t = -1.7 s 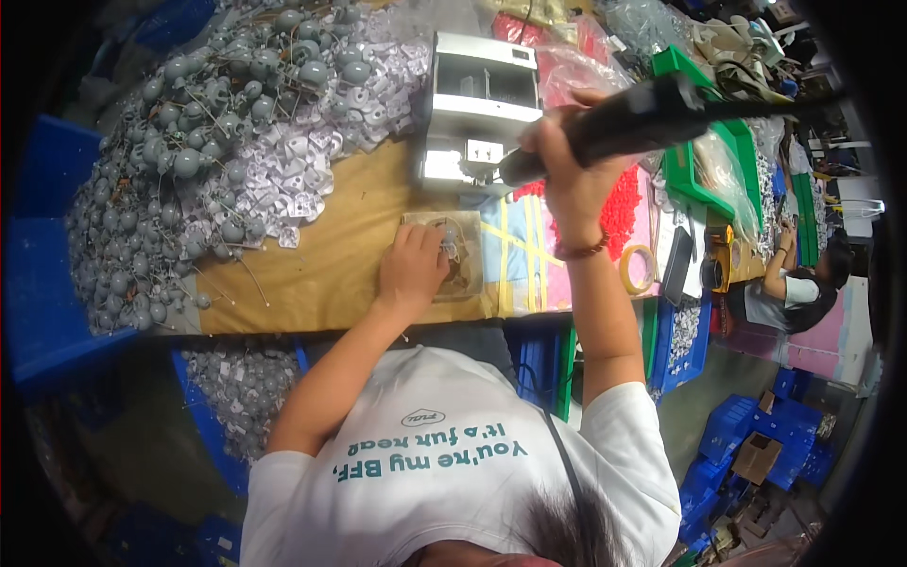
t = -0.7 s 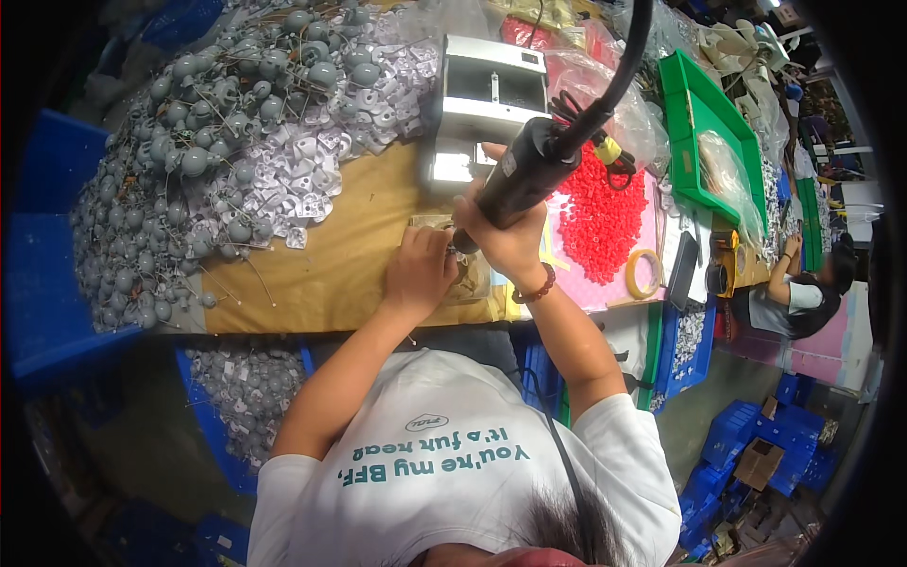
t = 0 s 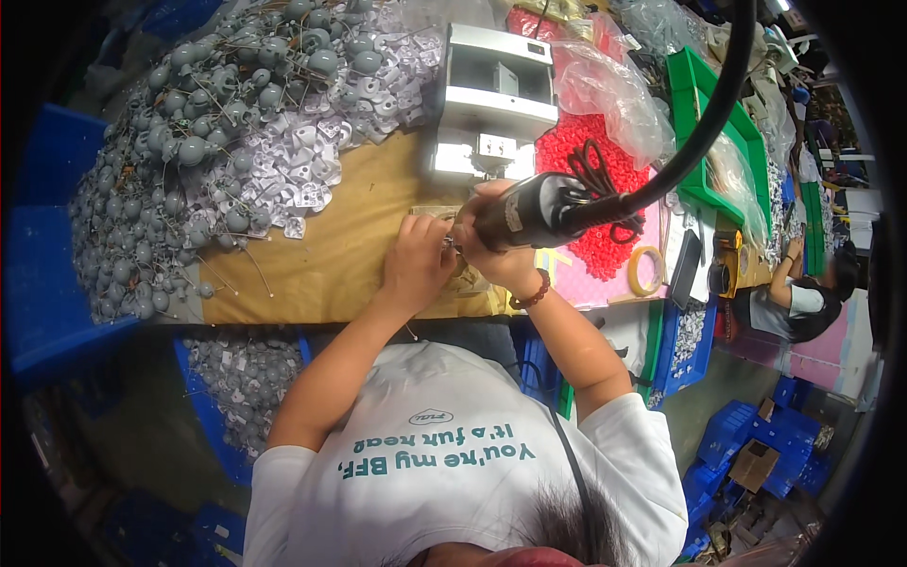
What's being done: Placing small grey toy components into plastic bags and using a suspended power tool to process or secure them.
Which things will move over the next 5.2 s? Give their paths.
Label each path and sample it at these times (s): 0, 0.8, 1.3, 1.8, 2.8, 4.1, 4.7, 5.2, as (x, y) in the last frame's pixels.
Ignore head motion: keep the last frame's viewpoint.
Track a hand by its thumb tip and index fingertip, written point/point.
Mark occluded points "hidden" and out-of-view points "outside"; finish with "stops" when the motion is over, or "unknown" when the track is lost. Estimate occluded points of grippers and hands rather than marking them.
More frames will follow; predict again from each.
black electric screwdriver: (519, 215) (566, 153) (551, 143) stops
left hand: (447, 251)/(448, 231) (450, 254)/(449, 230) (449, 255)/(451, 234) (451, 253)/(456, 232) (230, 323)/(222, 314) (415, 259)/(400, 230) (210, 200)/(209, 197) (355, 230)/(366, 216)
right hand: (454, 234)/(477, 188) (557, 169)/(563, 161) (460, 210)/(454, 213) (485, 186)/(471, 190) (577, 195)/(575, 186) (458, 248)/(460, 246) (464, 249)/(462, 230) (459, 247)/(449, 227)

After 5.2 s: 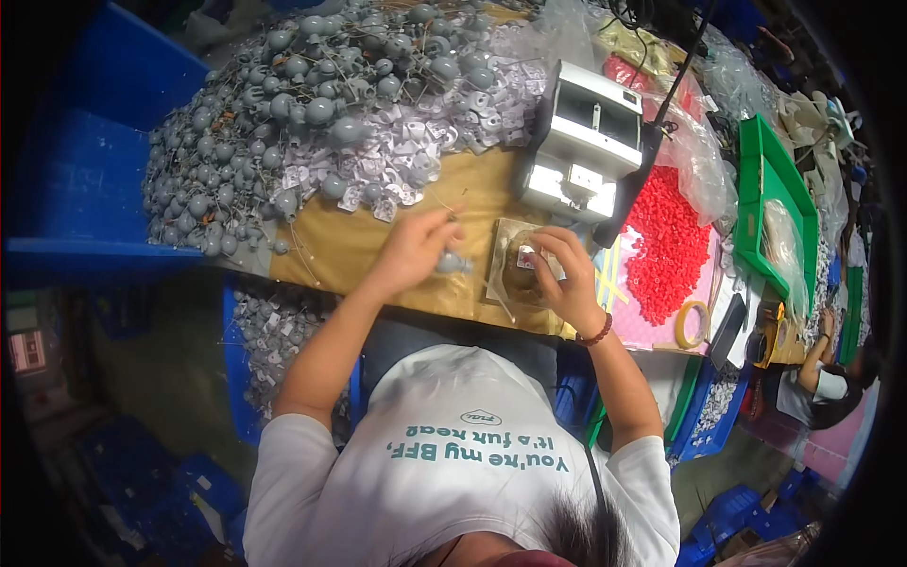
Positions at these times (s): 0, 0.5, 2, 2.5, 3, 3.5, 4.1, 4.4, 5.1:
black electric screwdriver: (632, 184) (632, 184) (632, 184) (632, 184) (632, 184) (632, 184) (632, 184) (633, 185) (627, 147)
grey toy ball with string: (449, 262) hidden (506, 288) (485, 253) (585, 264) (540, 250) stops
left hand: (448, 223)/(459, 214) (421, 204)/(417, 198) (524, 292)/(517, 264) (509, 285)/(529, 258) (514, 280)/(531, 260) (515, 277)/(523, 265) (527, 267)/(537, 243) stops
right hand: (537, 260)/(534, 240) (519, 262)/(507, 236) (534, 277)/(528, 260) (557, 283)/(546, 263) (573, 267)/(580, 255) (540, 262)/(544, 236) (564, 241)/(574, 216) (624, 183)/(633, 175) (592, 142)/(599, 148)

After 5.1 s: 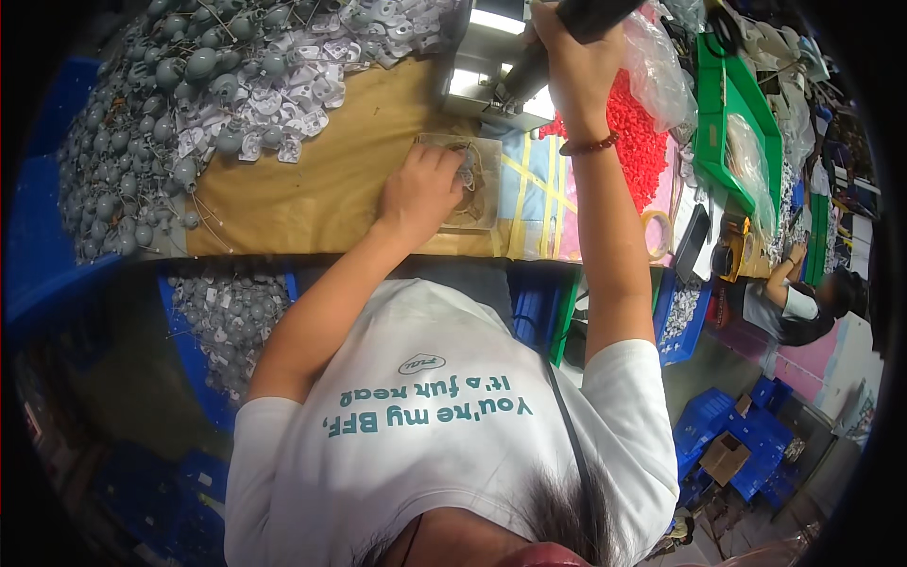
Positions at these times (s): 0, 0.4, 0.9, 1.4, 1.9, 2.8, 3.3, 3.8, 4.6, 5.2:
black electric screwdriver: (567, 38) (564, 78) (549, 102) (541, 141) (593, 98) (576, 85) stops
white plastic toy plate: (465, 176) (465, 175) (463, 177) (460, 175) (461, 177) (465, 179) (290, 248) hidden hidden hidden
grey toy ball with string: (466, 159) (465, 161) (465, 162) (466, 163) (466, 164) (472, 168) (279, 240) hidden hidden hidden
left hand: (456, 183)/(461, 157) (455, 182)/(456, 159) (456, 183)/(458, 160) (454, 185)/(460, 160) (456, 186)/(458, 159) (458, 187)/(461, 163) (282, 260)/(269, 235) (225, 264)/(230, 261) (263, 155)/(252, 146) (379, 171)/(366, 156)
right hand: (521, 33)/(530, 38) (485, 94)/(506, 94) (473, 127)/(495, 96) (463, 157)/(482, 136) (580, 100)/(593, 92) (494, 136)/(486, 136) (578, 141)/(573, 135) (599, 152)/(599, 145) (591, 150)/(591, 142) (554, 171)/(553, 159)

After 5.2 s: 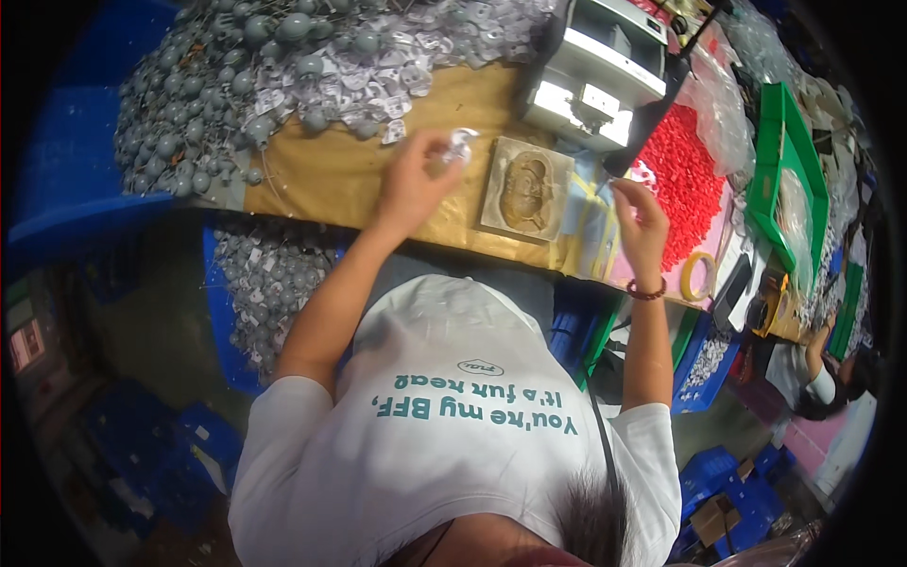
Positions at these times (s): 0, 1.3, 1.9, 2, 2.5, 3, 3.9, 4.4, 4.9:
white plastic toy plate: (459, 145) (529, 182) hidden hidden hidden hidden (527, 178) stops
white plastic toy plate: hidden (574, 197) (510, 152) (499, 144) (441, 111) stops
grey toy ball with string: (315, 120) (315, 120) (315, 120) (315, 119) (337, 73) (414, 131) (512, 221) (504, 215) hidden
left hand: (456, 164)/(446, 147) (513, 198)/(521, 161) (319, 136)/(308, 108) (318, 127)/(307, 99) (292, 62)/(300, 45) (482, 193)/(520, 140) (510, 236)/(520, 205) (494, 231)/(513, 203) (492, 228)/(513, 200)
right hand: (619, 196)/(620, 184) (556, 189)/(559, 167) (504, 149)/(504, 133) (494, 147)/(488, 130) (526, 149)/(518, 135) (499, 200)/(496, 160) (538, 205)/(532, 190) (537, 214)/(536, 204) (532, 214)/(536, 208)

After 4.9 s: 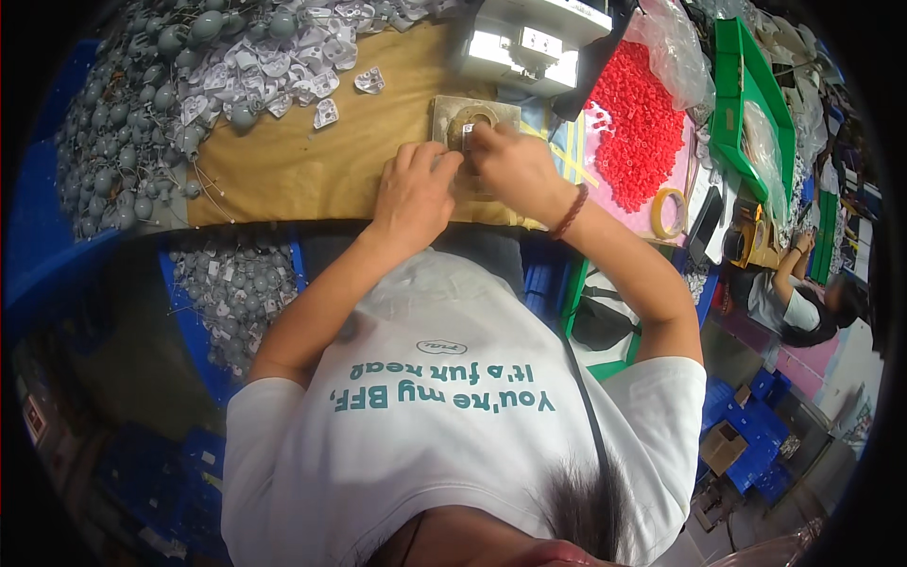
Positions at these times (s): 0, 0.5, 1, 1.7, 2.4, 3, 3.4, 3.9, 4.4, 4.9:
black electric screwdriver: (598, 57) (598, 57) (598, 57) (598, 57) (598, 57) (598, 57) (598, 57) (598, 57) (698, 62) (587, 3)
grey toy ball with string: hidden hidden hidden hidden (554, 135) (476, 132) (481, 125) stops
left hand: (441, 194)/(458, 161) (440, 191)/(457, 160) (438, 187)/(456, 159) (453, 180)/(473, 144) (452, 175)/(477, 139) (454, 175)/(470, 151) (456, 174)/(472, 146) (475, 151)/(483, 125) (471, 148)/(477, 124) (470, 144)/(476, 125)
right hand: (482, 171)/(485, 165) (492, 166)/(474, 144) (489, 169)/(478, 148) (494, 170)/(481, 151) (538, 137)/(542, 125) (482, 143)/(481, 127) (480, 137)/(495, 127) (570, 77)/(595, 64) (629, 27)/(674, 17) (527, 2)/(544, 2)

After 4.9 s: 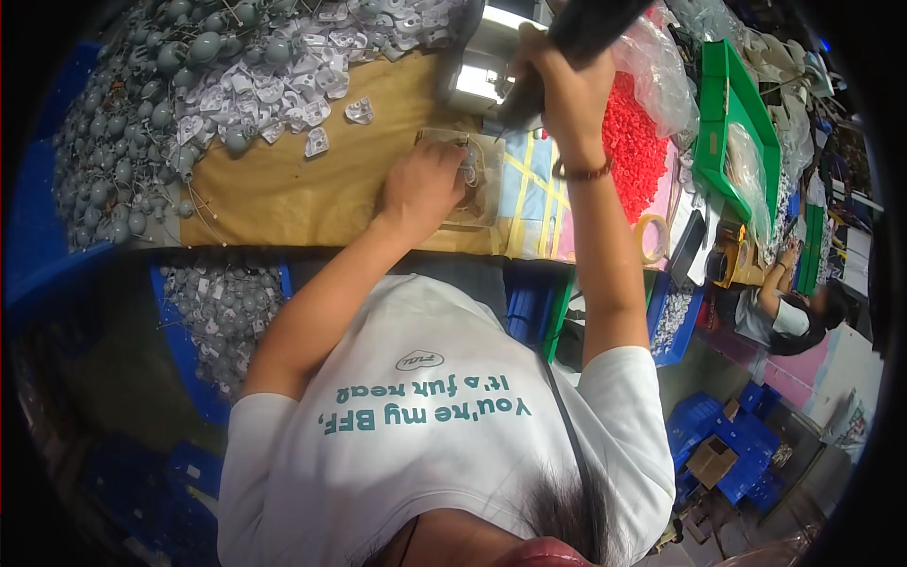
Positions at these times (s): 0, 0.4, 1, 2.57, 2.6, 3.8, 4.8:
black electric screwdriver: (574, 43) (567, 94) (552, 138) (571, 81) stops
white plastic toy plate: (468, 170) (466, 171) (465, 172) (336, 201) (297, 208) hidden hidden
grey toy ball with string: (469, 155) hidden hidden (323, 192) (281, 200) hidden hidden
white plastic toy plate: (316, 142) (316, 142) (316, 142) (316, 142) (316, 142) hidden (457, 169)
left hand: (456, 176)/(461, 157) (458, 178)/(459, 155) (453, 178)/(458, 161) (332, 220)/(308, 191) (295, 229)/(271, 205) (324, 147)/(323, 128) (305, 152)/(284, 128)
right hand: (515, 40)/(532, 39) (487, 107)/(503, 104) (464, 150)/(482, 134) (537, 121)/(519, 113) (546, 124)/(530, 116) (594, 151)/(593, 139) (469, 183)/(466, 172)

